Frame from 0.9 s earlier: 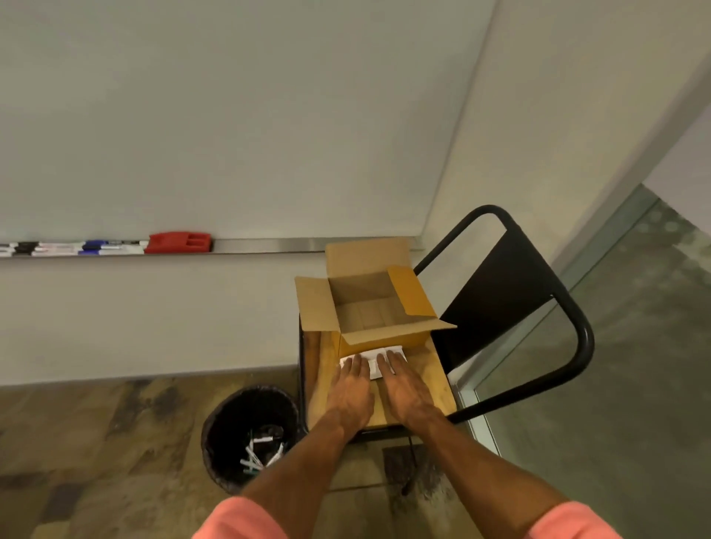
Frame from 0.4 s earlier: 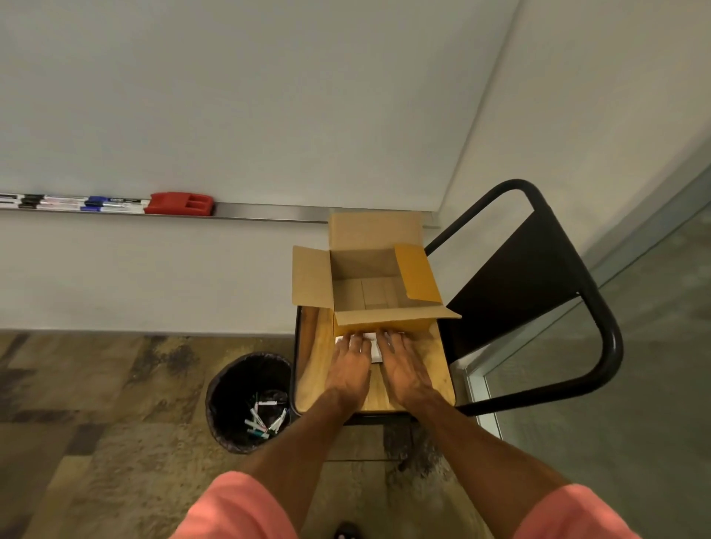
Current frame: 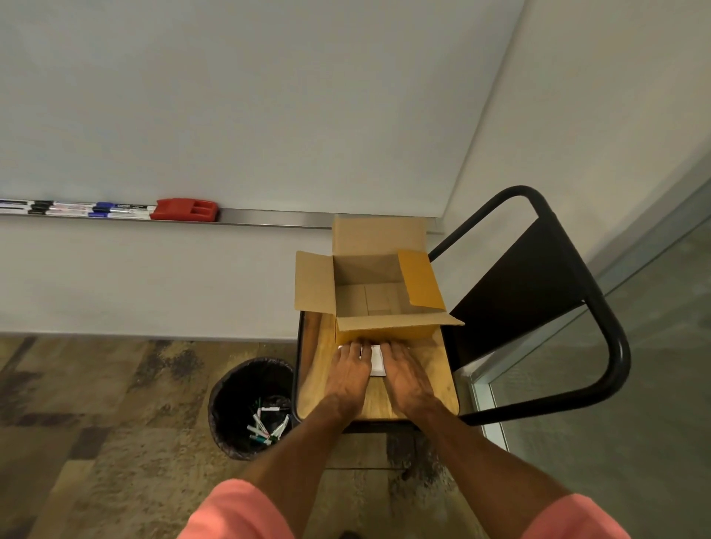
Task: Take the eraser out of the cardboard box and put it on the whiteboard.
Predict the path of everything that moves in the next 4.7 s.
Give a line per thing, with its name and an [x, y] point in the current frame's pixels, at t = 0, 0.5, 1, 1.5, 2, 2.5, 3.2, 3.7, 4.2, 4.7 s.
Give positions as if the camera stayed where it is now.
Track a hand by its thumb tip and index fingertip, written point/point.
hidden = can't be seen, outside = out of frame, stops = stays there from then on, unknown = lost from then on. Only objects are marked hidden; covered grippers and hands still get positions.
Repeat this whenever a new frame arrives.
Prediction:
white whiteboard eraser: [374, 360] [312, 366] [93, 365] outside outside outside outside outside outside outside
left hand: [368, 372]/[368, 334] [304, 378]/[304, 333] [75, 386]/[78, 330] outside outside outside outside outside outside outside
right hand: [382, 376]/[383, 332] [318, 375]/[317, 335] [106, 366]/[88, 320] outside outside outside outside outside outside outside

